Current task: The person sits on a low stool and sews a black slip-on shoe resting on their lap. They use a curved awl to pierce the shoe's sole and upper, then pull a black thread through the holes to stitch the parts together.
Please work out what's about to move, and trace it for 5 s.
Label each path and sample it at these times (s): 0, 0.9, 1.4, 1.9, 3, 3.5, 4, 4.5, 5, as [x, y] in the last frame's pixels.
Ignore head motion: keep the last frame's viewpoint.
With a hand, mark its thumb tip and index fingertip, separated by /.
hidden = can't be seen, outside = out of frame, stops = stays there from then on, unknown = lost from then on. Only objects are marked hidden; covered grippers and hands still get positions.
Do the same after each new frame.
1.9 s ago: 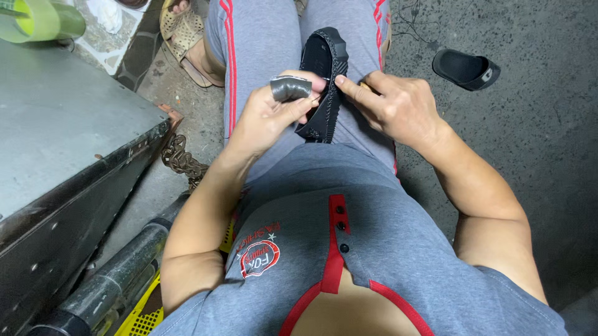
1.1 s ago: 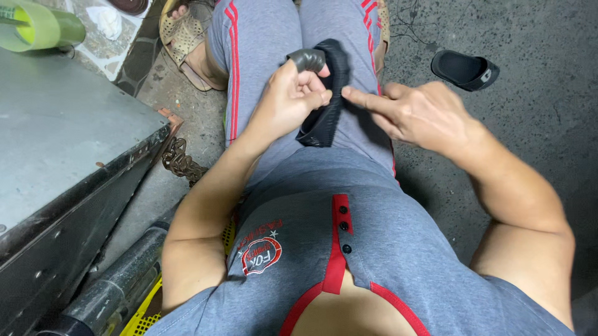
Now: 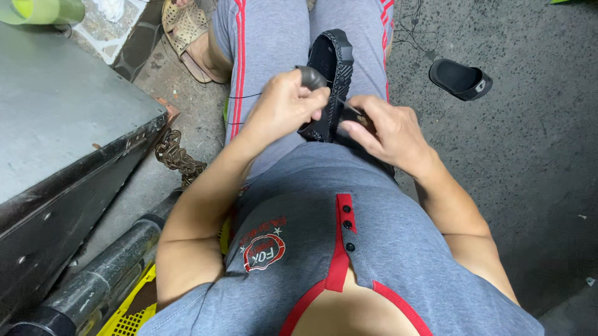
wooden-handled awl: [360, 116] [450, 95] [384, 84] [380, 79] [378, 96] [375, 87] stops
black thread: [335, 95] [359, 75] [338, 69] [345, 49] [320, 88] [326, 82] [327, 85] [329, 86] [308, 87]
left hand: [331, 92]/[329, 98] [325, 88]/[316, 84] [297, 56]/[308, 68] outside [336, 75]/[328, 41] [357, 68]/[334, 39] [325, 67]/[317, 60] [316, 93]/[308, 100] [269, 49]/[266, 57]
right hand: [345, 122]/[345, 109] [478, 39]/[487, 14] [354, 94]/[362, 97] [349, 89]/[355, 93] [373, 108]/[356, 85] [374, 102]/[357, 78] [361, 98]/[352, 79] [368, 98]/[353, 81] [365, 97]/[353, 84]

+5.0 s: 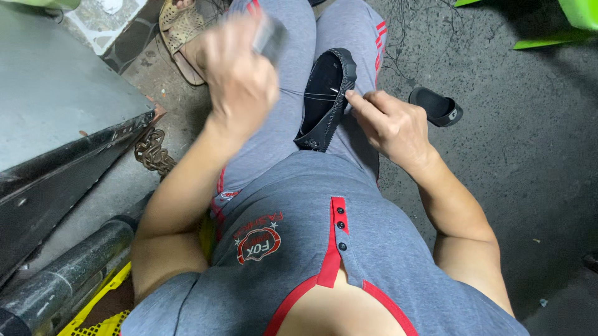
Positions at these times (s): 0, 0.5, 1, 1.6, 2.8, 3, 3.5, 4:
wooden-handled awl: [366, 100] [363, 99] [366, 101] [406, 132] [508, 108] [529, 103] [382, 101] [380, 96]
black thread: [308, 94] [321, 96] [326, 95] [365, 109] [326, 88] [362, 99] [347, 82] [348, 77]
left hand: [275, 54]/[272, 61] [326, 125]/[330, 125] [325, 102]/[327, 89] [316, 87]/[308, 97] [316, 90]/[316, 85] [325, 95]/[319, 78] [304, 26]/[327, 45] outside/[342, 9]
right hand: [359, 109]/[349, 96] [358, 109]/[347, 96] [362, 113]/[347, 95] [392, 142]/[384, 110] [516, 73]/[501, 66] [566, 68]/[549, 60] [352, 110]/[358, 110] [350, 106]/[353, 106]

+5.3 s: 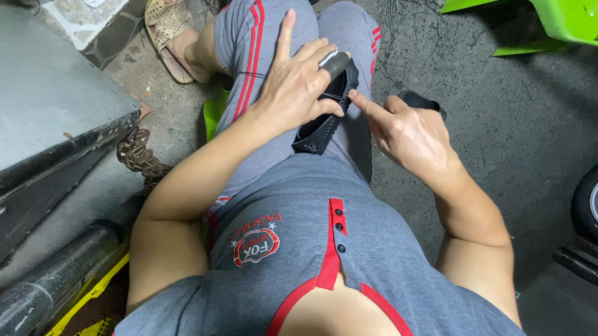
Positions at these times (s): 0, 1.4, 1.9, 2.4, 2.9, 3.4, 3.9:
wooden-handled awl: [376, 105] [366, 99] [374, 100] [405, 131] [361, 143] [373, 145] [386, 147]
black thread: [329, 95] [336, 108] [334, 96] [363, 108] [305, 84] [318, 86] [306, 84]
left hand: [343, 118]/[343, 56] [338, 113]/[343, 112] [329, 104]/[327, 97] [309, 100]/[314, 99] [337, 114]/[335, 114] [314, 104]/[314, 104] [319, 112]/[326, 109]
right hand: [369, 119]/[354, 91] [359, 110]/[347, 96] [371, 112]/[352, 95] [382, 133]/[378, 105] [342, 143]/[341, 127] [439, 79]/[430, 79] [378, 120]/[364, 124]

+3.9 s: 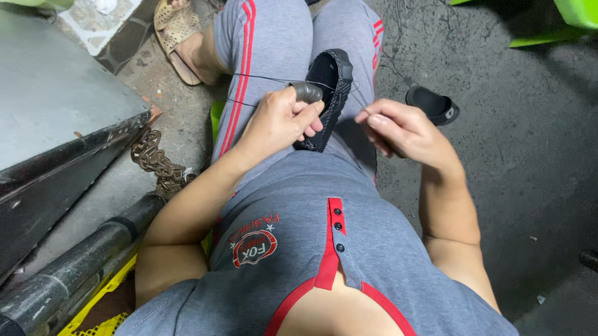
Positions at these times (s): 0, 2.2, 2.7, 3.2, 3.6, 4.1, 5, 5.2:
wooden-handled awl: [385, 142] [451, 116] [380, 88] [377, 84] [390, 98] [372, 99] [363, 87] [367, 88]
black thread: [304, 81] [364, 98] [343, 79] [340, 73] [301, 81] [321, 90] [258, 72] [330, 85]
left hand: [317, 108]/[325, 106] [322, 98]/[319, 86] [304, 23]/[315, 42] outside/[319, 4] [247, 50]/[258, 56] [323, 101]/[313, 66] [340, 111]/[341, 52] [332, 96]/[310, 92]
right hand: [377, 115]/[363, 120] [466, 70]/[457, 53] [349, 100]/[356, 102] [348, 99]/[353, 99] [371, 97]/[372, 68] [364, 115]/[352, 89] [355, 101]/[344, 81] [358, 101]/[348, 87]

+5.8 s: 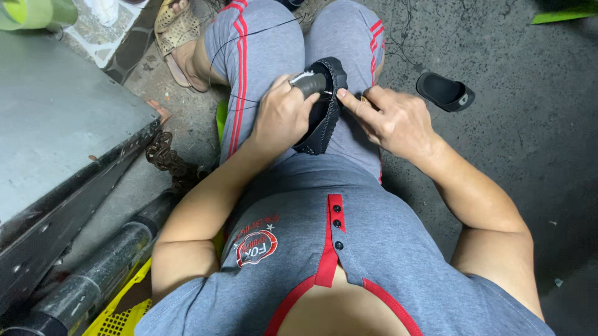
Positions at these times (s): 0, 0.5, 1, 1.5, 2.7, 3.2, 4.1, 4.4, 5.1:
black slip-on shoe: [322, 105] [326, 105] [314, 110] [303, 108] [317, 114] [318, 112] [320, 115] stops
wooden-handled awl: [364, 99] [412, 98] [370, 111] [350, 124] [365, 130] [400, 104] [365, 99] [413, 89] [368, 111]
black thread: [322, 95] [357, 95] [335, 107] [318, 111] [319, 105] [350, 101] [331, 80] [361, 110] [319, 106]
left hand: [318, 96]/[313, 97] [330, 96]/[330, 76] [312, 112]/[301, 116] [300, 119]/[289, 119] [306, 115]/[311, 116] [314, 116]/[297, 119] outside/[307, 7] [337, 130]/[342, 124] [322, 124]/[317, 78]
right hand: [359, 109]/[341, 96] [412, 116]/[377, 98] [344, 119]/[344, 108] [327, 126]/[329, 118] [371, 118]/[359, 105] [380, 102]/[388, 73] [338, 113]/[345, 114] [388, 102]/[380, 90] [363, 126]/[343, 103]

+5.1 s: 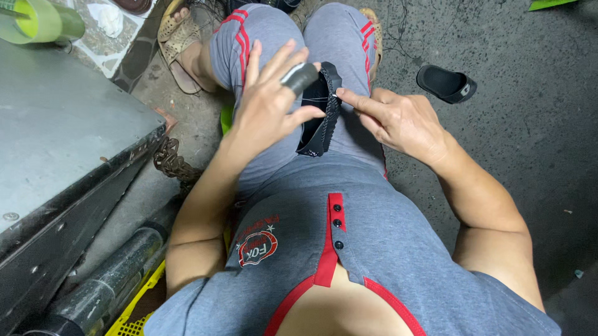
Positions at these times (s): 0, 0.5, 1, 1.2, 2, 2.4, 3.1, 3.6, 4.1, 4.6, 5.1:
wooden-handled awl: [366, 99] [368, 93] [353, 91] [353, 93] [426, 96] [379, 115] [377, 101] [376, 91] [368, 88] [384, 83] [364, 95]
black thread: [316, 99] [316, 99] [317, 98] [316, 100] [360, 95] [300, 92] [315, 91] [345, 95] [315, 60] [346, 91] [278, 95]
left hand: [322, 114]/[314, 68] [337, 111]/[325, 64] [314, 108]/[305, 94] [315, 116]/[313, 111] [323, 96]/[327, 77] [318, 114]/[311, 116] [311, 110]/[311, 109] [320, 112]/[309, 112] outside/[291, 8] [331, 80]/[339, 99] [219, 61]/[204, 77]
right hand: [362, 115]/[341, 93] [367, 113]/[341, 88] [346, 109]/[332, 91] [348, 107]/[334, 98] [425, 109]/[391, 96] [350, 116]/[351, 112] [398, 95]/[392, 84] [358, 95]/[367, 58] [341, 105]/[344, 105] [353, 93]/[354, 94] [361, 109]/[342, 87]

